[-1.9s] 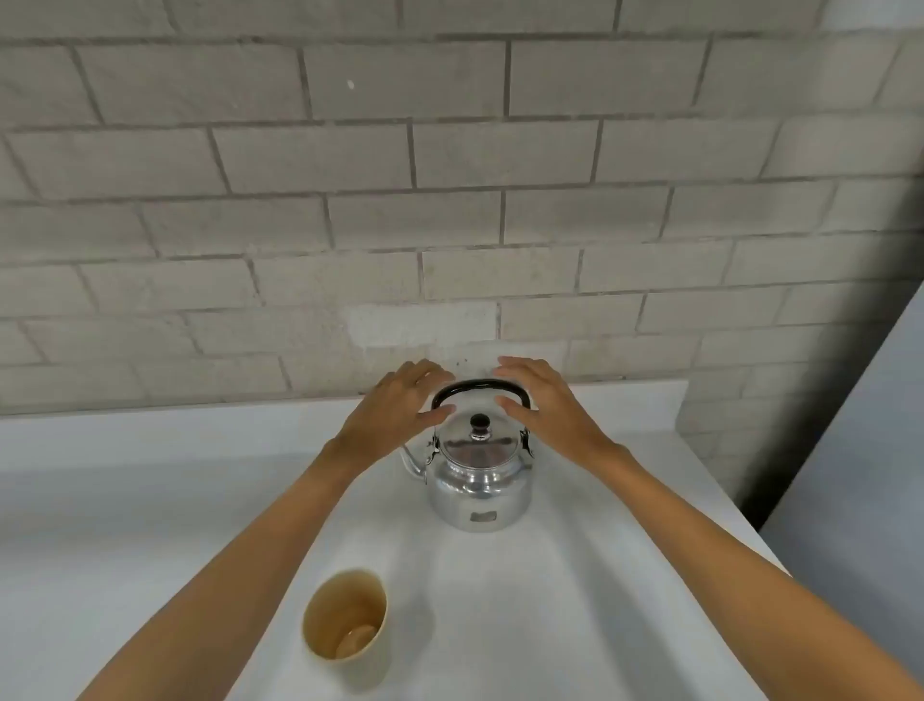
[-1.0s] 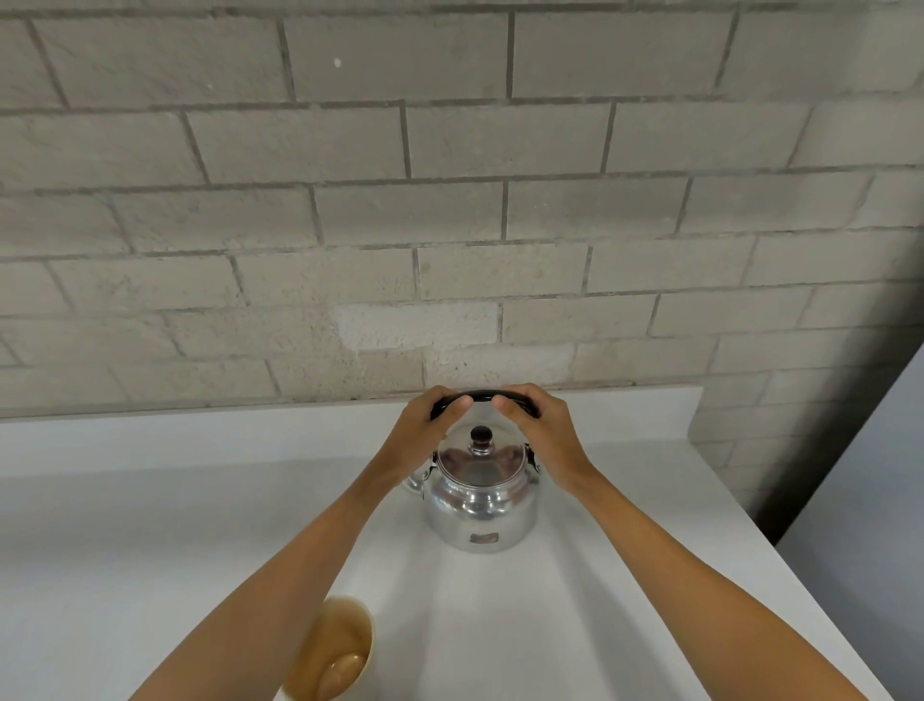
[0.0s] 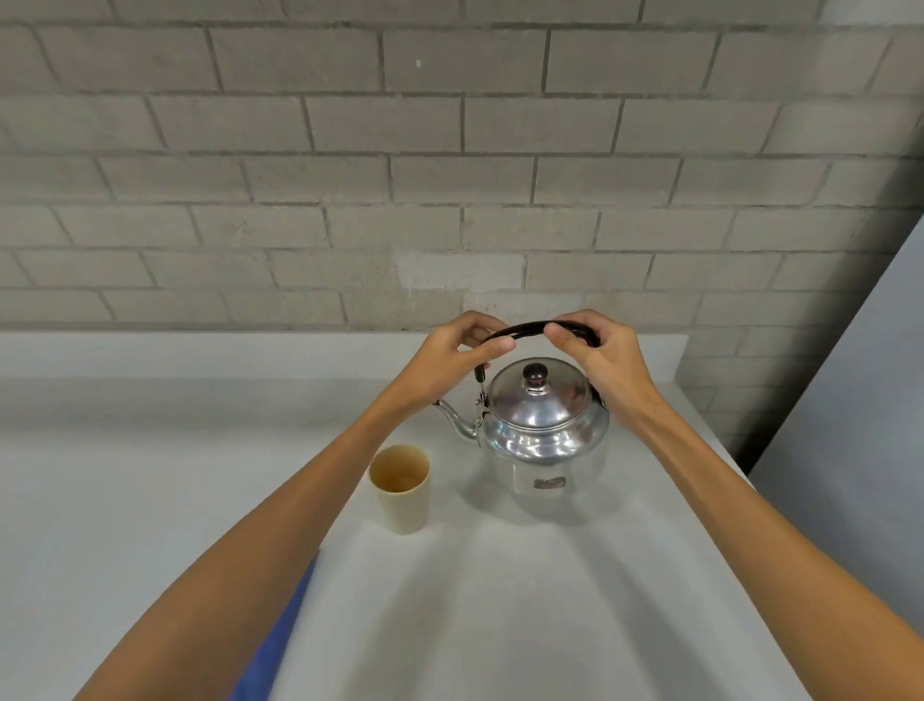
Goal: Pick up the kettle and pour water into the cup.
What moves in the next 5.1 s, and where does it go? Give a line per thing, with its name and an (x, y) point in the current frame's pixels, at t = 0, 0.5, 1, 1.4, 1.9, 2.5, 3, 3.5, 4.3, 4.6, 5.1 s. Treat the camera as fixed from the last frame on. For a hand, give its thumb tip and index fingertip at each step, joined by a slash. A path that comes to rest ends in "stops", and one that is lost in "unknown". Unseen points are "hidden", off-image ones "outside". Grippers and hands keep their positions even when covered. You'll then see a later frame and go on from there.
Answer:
silver kettle with black handle: (543, 428) (524, 462) (524, 469) (531, 463) (530, 453) (533, 449) (539, 446) (541, 444) (544, 440) (541, 444) (522, 458)
left hand: (510, 337)/(508, 329) (408, 492)/(385, 418) (416, 525)/(401, 460) (419, 519)/(398, 462) (418, 519)/(399, 460) (418, 518)/(400, 460) (419, 518)/(400, 460) (419, 520)/(400, 461) (420, 521)/(401, 461) (419, 521)/(401, 462) (406, 494)/(386, 439)
right hand: (547, 326)/(548, 323) (513, 360)/(516, 355) (497, 371)/(501, 367) (495, 370)/(498, 364) (488, 359)/(490, 351) (490, 357)/(493, 348) (492, 355)/(496, 345) (489, 355)/(492, 344) (485, 354)/(489, 343) (488, 356)/(491, 346) (512, 354)/(511, 348)

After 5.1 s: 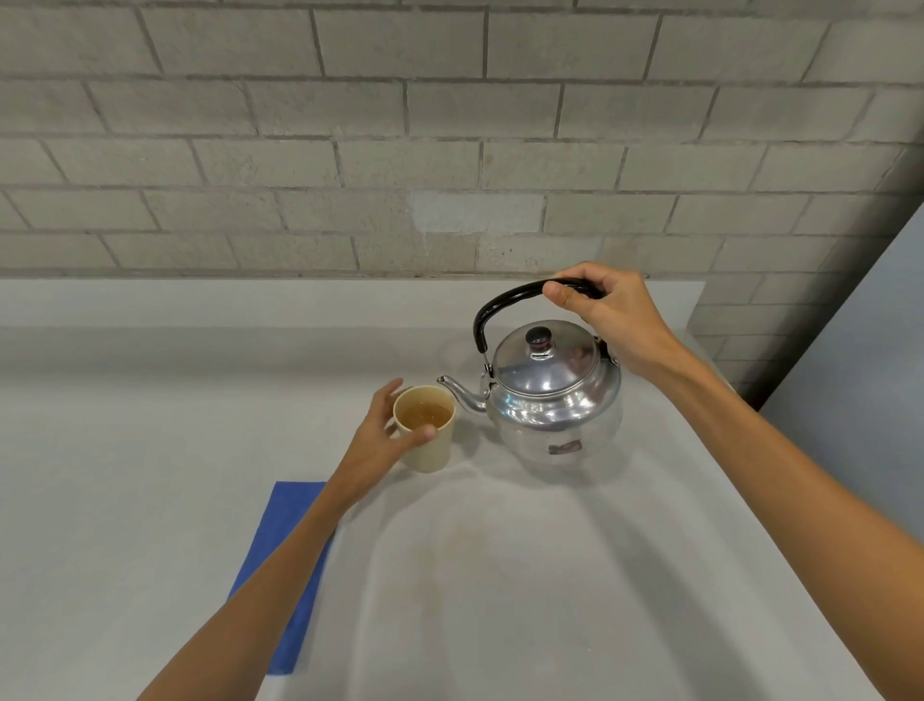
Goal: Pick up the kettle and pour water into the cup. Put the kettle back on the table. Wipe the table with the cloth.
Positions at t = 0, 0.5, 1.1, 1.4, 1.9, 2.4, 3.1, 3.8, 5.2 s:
silver kettle with black handle: (553, 393) (546, 403) (535, 388) (526, 362) (518, 347) stops
folded blue cloth: (277, 567) (277, 567) (277, 567) (277, 567) (277, 567) (277, 567) (277, 567) (277, 567) (373, 561)
left hand: (436, 430)/(410, 380) (488, 326)/(488, 309) (519, 297)/(521, 318) (515, 280)/(509, 303) (506, 271)/(503, 291) (513, 288)/(495, 269) (475, 408)/(472, 377) (297, 549)/(278, 516) (390, 599)/(379, 580)
right hand: (545, 289)/(544, 283) (562, 309)/(559, 306) (558, 303)/(555, 306) (547, 284)/(547, 289) (537, 275)/(538, 284) (549, 283)/(558, 251) (524, 378)/(523, 377) (331, 516)/(316, 509) (383, 484)/(378, 480)

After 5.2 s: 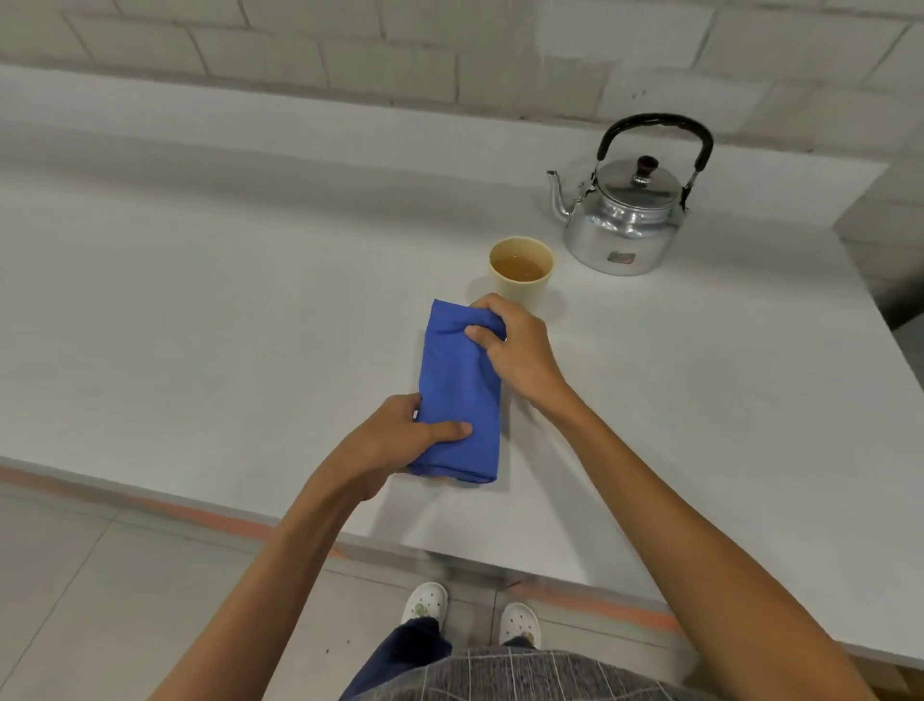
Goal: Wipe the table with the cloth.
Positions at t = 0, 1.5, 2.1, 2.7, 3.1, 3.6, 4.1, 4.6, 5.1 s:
folded blue cloth: (461, 390) (528, 417) (618, 437) (635, 504) (623, 414) (531, 426) (452, 460) (390, 389) (380, 395)
left hand: (473, 425)/(459, 411) (459, 389)/(440, 341) (459, 391)/(443, 359) (455, 394)/(442, 369) (452, 392)/(443, 373) (549, 381)/(529, 345) (494, 458)/(490, 397) (431, 381)/(419, 326) (363, 423)/(328, 399)
right hand: (473, 326)/(468, 322) (508, 385)/(519, 344) (593, 403)/(606, 364) (612, 465)/(612, 421) (603, 380)/(617, 343) (599, 396)/(588, 368) (577, 409)/(562, 387) (426, 327)/(425, 313) (376, 323)/(382, 321)

